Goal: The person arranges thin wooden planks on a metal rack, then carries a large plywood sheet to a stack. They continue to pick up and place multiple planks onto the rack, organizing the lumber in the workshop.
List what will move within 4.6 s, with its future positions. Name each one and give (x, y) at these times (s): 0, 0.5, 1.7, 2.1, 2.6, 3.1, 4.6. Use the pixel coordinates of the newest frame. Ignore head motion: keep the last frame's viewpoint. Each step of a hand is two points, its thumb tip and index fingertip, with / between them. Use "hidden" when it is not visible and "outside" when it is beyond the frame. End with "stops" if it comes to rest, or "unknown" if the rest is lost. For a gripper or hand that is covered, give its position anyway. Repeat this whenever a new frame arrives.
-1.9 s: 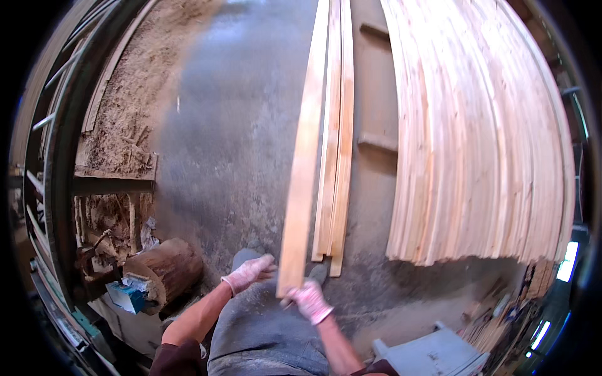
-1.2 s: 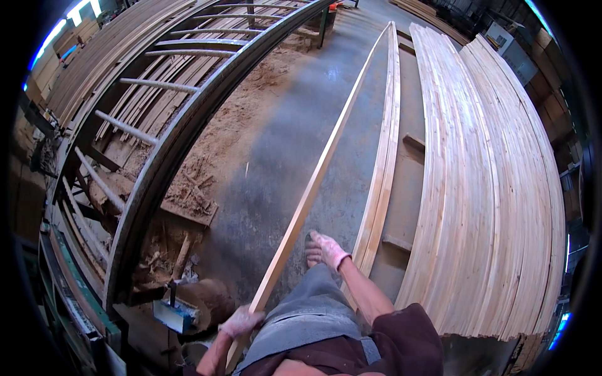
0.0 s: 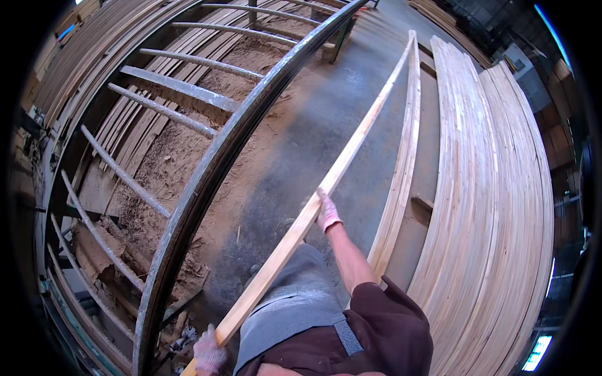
single long wooden plank: (334, 178) (345, 169) (221, 122) (211, 104) (116, 201) (65, 216) hidden
left hand: (223, 343)/(211, 325) (240, 361)/(231, 355) outside/(152, 370) (143, 325)/(126, 316) (106, 263)/(82, 257) (288, 319)/(289, 321) (361, 370)/(352, 365)
right hand: (321, 190)/(312, 197) (326, 182)/(325, 185) (185, 167)/(181, 168) (179, 144)/(176, 150) (136, 144)/(135, 151) (97, 176)/(100, 182) outside

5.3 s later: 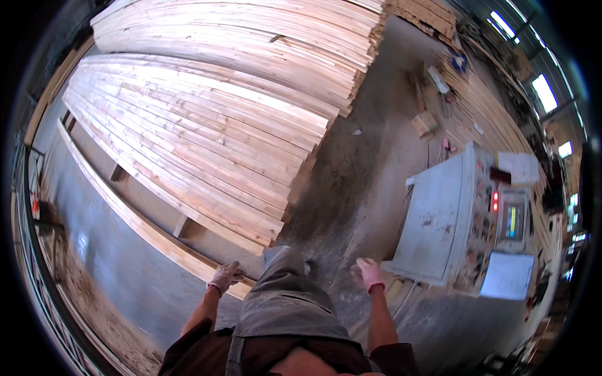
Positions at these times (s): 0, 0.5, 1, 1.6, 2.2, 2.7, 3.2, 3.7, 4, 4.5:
bundle of narrow wooden planks: (226, 86) (226, 86) (226, 86) (273, 76) (266, 61) (265, 56) (260, 55) (241, 157) (199, 220) (147, 272)
left hand: (237, 264)/(241, 269) (279, 177)/(286, 185) (309, 125)/(316, 138) (320, 119)/(321, 132) (321, 112)/(325, 125) (309, 102)/(315, 110) (321, 107)/(321, 116) (386, 259)/(374, 257) (362, 313)/(366, 301) (309, 367)/(321, 361)
right hand: (358, 259)/(356, 260) (338, 155)/(342, 153) (317, 116)/(321, 115) (318, 113)/(321, 121) (319, 114)/(321, 116) (326, 110)/(324, 103) (332, 121)/(329, 116) (259, 167)/(253, 193) (234, 207)/(232, 218) (198, 276)/(199, 277)

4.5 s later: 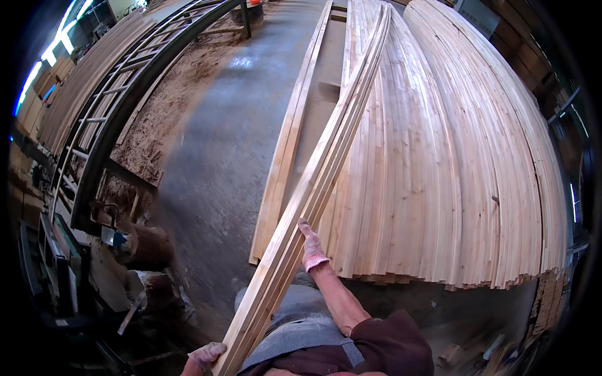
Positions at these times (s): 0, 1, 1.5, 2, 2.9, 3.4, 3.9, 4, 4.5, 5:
bundle of narrow wooden planks: (318, 179) (210, 104) (188, 76) (150, 68) (210, 36) (255, 20) (281, 11) (289, 7) (299, 3) outside
left hand: (226, 343)/(229, 349) (129, 193)/(138, 201) (122, 140)/(127, 129) (93, 116)/(96, 104) (141, 69)/(141, 63) (226, 30)/(225, 25) (230, 25)/(225, 26) (233, 22)/(227, 23) (239, 23)/(231, 23) (212, 15)/(209, 15)
right hand: (304, 222)/(297, 220) (205, 120)/(201, 130) (169, 92)/(170, 99) (119, 89)/(120, 97) (183, 50)/(186, 57) (206, 43)/(209, 48) (288, 14)/(282, 20) (296, 10)/(289, 14) (302, 4)/(293, 8) outside

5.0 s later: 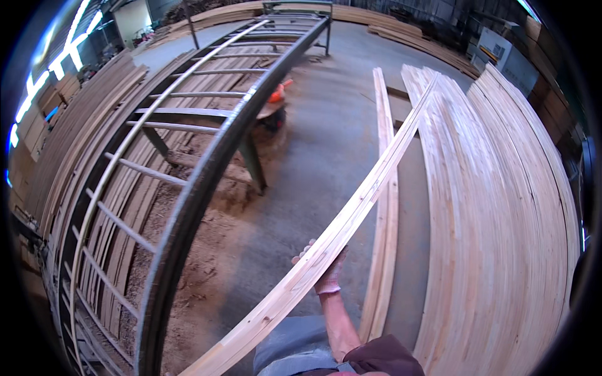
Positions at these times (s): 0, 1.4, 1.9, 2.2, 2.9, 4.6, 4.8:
bundle of narrow wooden planks: (343, 226) (156, 163) (161, 170) (159, 171) (164, 177) outside outside
left hand: outside/(168, 372) (100, 336)/(90, 322) (109, 340)/(97, 328) (110, 342)/(97, 329) (117, 352)/(101, 337) outside outside
right hand: (352, 246)/(314, 243) (166, 176)/(158, 177) (171, 178)/(164, 181) (168, 176)/(166, 179) (174, 187)/(167, 190) (130, 352)/(124, 342) (128, 365)/(121, 356)

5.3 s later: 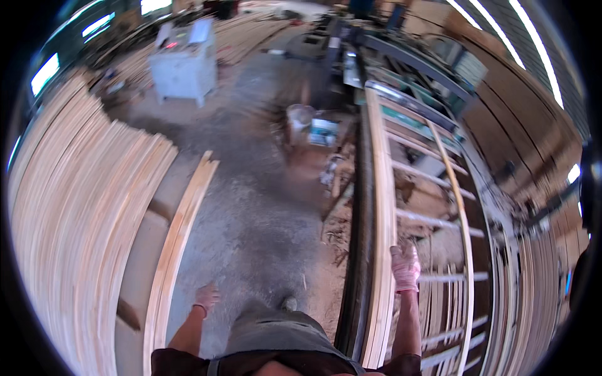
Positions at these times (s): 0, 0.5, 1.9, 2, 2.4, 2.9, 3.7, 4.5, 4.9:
stacked bunch of pale wooden planks: hidden hidden (88, 164) (88, 164) (88, 164) (88, 164) (101, 162) stops
left hand: (222, 294)/(225, 295) (211, 244)/(211, 254) (141, 99)/(144, 105) (139, 102)/(143, 108) (131, 111)/(136, 116) (117, 115)/(115, 123) (116, 124)/(112, 128) stops
right hand: (393, 250)/(404, 245) (310, 215)/(309, 218) (198, 94)/(202, 98) (191, 93)/(194, 97) (151, 93)/(154, 95) (123, 113)/(122, 115) (120, 120)/(122, 123) stops

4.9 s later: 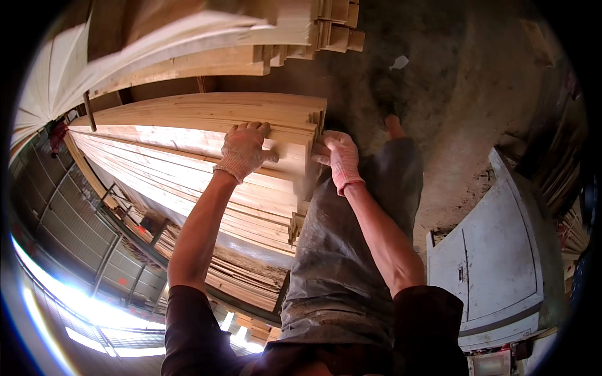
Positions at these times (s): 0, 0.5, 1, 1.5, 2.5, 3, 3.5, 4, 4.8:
stacked bunch of pale wooden planks: (193, 139) (209, 140) (210, 140) (219, 141) (217, 137) (235, 137) (231, 133) (238, 129) (245, 79)
left hand: (276, 158)/(268, 127) (277, 157)/(268, 129) (278, 159)/(267, 128) (280, 160)/(266, 128) (281, 161)/(260, 133) (301, 173)/(338, 169) (299, 165)/(332, 147) (305, 162)/(325, 144) (279, 160)/(314, 149)
right hand: (326, 139)/(324, 133) (327, 137)/(327, 128) (322, 131)/(319, 129) (327, 125)/(324, 128) (315, 116)/(316, 119) (317, 118)/(324, 118) (317, 117)/(326, 120) (317, 113)/(324, 119) (279, 92)/(288, 94)

